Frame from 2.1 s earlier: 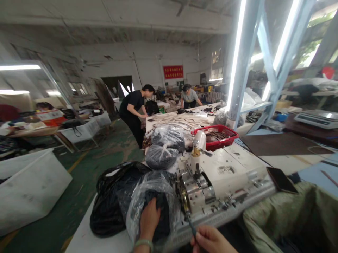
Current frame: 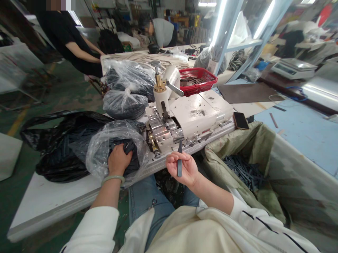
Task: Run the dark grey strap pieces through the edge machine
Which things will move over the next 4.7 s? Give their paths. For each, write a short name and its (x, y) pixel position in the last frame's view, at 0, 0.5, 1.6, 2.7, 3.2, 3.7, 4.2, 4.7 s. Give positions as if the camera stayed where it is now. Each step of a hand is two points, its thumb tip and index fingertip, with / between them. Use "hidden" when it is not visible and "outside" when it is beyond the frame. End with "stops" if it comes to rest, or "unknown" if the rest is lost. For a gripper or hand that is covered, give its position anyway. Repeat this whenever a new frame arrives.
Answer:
dark grey strap piece: (180, 161) (176, 162) (169, 154) (150, 160) (162, 170) (169, 172) (172, 167) (168, 166)
left hand: (131, 151)/(126, 145) (131, 151)/(126, 145) (129, 151)/(125, 145) (126, 152)/(129, 150) (155, 183)/(158, 180) (164, 187)/(164, 190) (165, 183)/(168, 183) (164, 179)/(163, 183)
right hand: (179, 152)/(185, 159) (177, 151)/(179, 160) (173, 144)/(170, 140) (155, 146)/(155, 153) (166, 160)/(164, 164) (173, 164)/(170, 166) (174, 158)/(171, 162) (171, 162)/(166, 168)

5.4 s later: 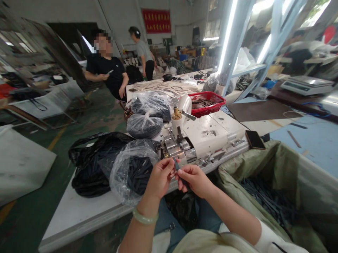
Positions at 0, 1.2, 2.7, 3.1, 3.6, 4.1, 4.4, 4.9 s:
bunch of dark grey strap pieces: hidden hidden hidden hidden (127, 171) (119, 170) (122, 179) (142, 217)
left hand: (175, 160)/(178, 161) (180, 165)/(182, 166) (152, 174)/(145, 165) (141, 168)/(141, 166) (132, 163)/(133, 164) (129, 160)/(129, 166) (125, 163)/(126, 169) (153, 197)/(154, 204)
right hand: (178, 171)/(175, 180) (185, 173)/(183, 182) (247, 186)/(253, 178) (242, 182)/(248, 176) unknown

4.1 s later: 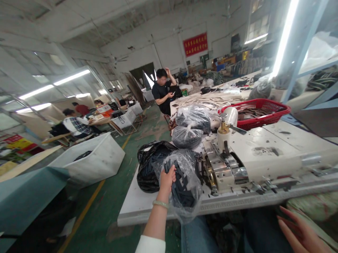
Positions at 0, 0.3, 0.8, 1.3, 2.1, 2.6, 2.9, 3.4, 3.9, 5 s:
bunch of dark grey strap pieces: (169, 172) (172, 181) (191, 224) (209, 248) outside outside outside (212, 241) (211, 238) outside
dark grey strap piece: hidden hidden (205, 201) (233, 215) (244, 239) (245, 239) (244, 225) (231, 168) (239, 168) hidden
left hand: (176, 165)/(176, 170) (174, 167)/(174, 173) (201, 207)/(201, 216) (220, 224)/(220, 226) outside outside (240, 248)/outside (225, 228)/(224, 234) (224, 227)/(221, 233) (233, 236)/(239, 248)
right hand: (279, 222)/(278, 210) (270, 219)/(268, 207) (207, 212)/(201, 202) (237, 206)/(230, 207) (249, 234)/(240, 232) (247, 227)/(241, 226) (241, 220)/(238, 227) (230, 167)/(234, 176) (238, 163)/(240, 172) (248, 214)/(256, 229)

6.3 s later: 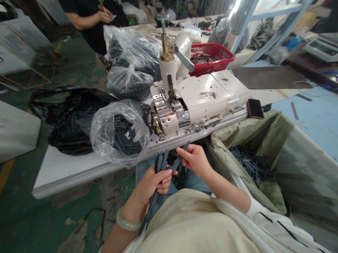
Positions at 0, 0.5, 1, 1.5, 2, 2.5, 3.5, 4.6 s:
bunch of dark grey strap pieces: (157, 181) (155, 174) (150, 172) (152, 173) (160, 182) (154, 179) (139, 173) (165, 179)
dark grey strap piece: (180, 159) (175, 125) (173, 110) (262, 144) hidden hidden hidden hidden
dark grey strap piece: hidden hidden hidden hidden (175, 160) (180, 157) (172, 113) hidden
left hand: (173, 171)/(176, 175) (170, 164)/(171, 170) (162, 161)/(164, 167) (166, 163)/(167, 168) (173, 171)/(177, 179) (170, 166)/(167, 169) (151, 158)/(148, 164) (182, 172)/(178, 173)
right hand: (177, 149)/(181, 157) (176, 126)/(175, 136) (172, 109)/(175, 118) (271, 146)/(254, 138) (180, 145)/(178, 153) (192, 143)/(189, 152) (172, 112)/(174, 121) (174, 159)/(174, 160)

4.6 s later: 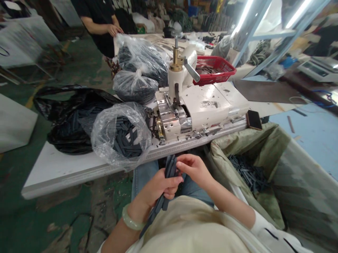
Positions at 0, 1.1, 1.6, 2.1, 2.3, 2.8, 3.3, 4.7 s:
bunch of dark grey strap pieces: (166, 184) (154, 186) (154, 184) (157, 180) (156, 178) (154, 176) (156, 175) (161, 172)
dark grey strap piece: hidden (177, 160) (178, 159) (174, 156) (174, 155) (171, 152) (170, 154) hidden
left hand: (183, 179)/(179, 180) (169, 173)/(168, 179) (171, 173)/(173, 176) (172, 170)/(167, 172) (170, 169)/(165, 170) (169, 167)/(168, 170) (173, 167)/(168, 168) (178, 166)/(176, 170)
right hand: (176, 165)/(176, 166) (185, 151)/(178, 148) (180, 150)/(183, 157) (175, 152)/(177, 155) (173, 150)/(176, 154) (172, 150)/(171, 153) (171, 149)/(170, 153) (224, 149)/(218, 152)

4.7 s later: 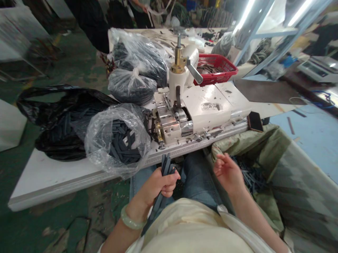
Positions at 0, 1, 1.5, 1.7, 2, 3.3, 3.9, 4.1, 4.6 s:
bunch of dark grey strap pieces: (163, 183) (155, 194) (154, 193) (154, 191) (152, 191) (144, 188) (153, 185) (158, 188) (164, 186)
dark grey strap piece: hidden (181, 168) (178, 174) (180, 175) (181, 176) (178, 121) (224, 150) (220, 152) hidden
left hand: (180, 177)/(178, 179) (170, 179)/(171, 179) (166, 173)/(165, 179) (166, 174)/(164, 180) (166, 173)/(163, 180) (155, 168)/(156, 174) (164, 168)/(165, 173) (171, 171)/(170, 177) (178, 175)/(177, 181)
right hand: (228, 155)/(221, 158) (194, 162)/(193, 166) (192, 171)/(189, 171) (194, 173)/(190, 172) (205, 155)/(192, 164) (179, 120)/(179, 127) (225, 152)/(222, 146) (226, 158)/(222, 152) (247, 163)/(251, 159)

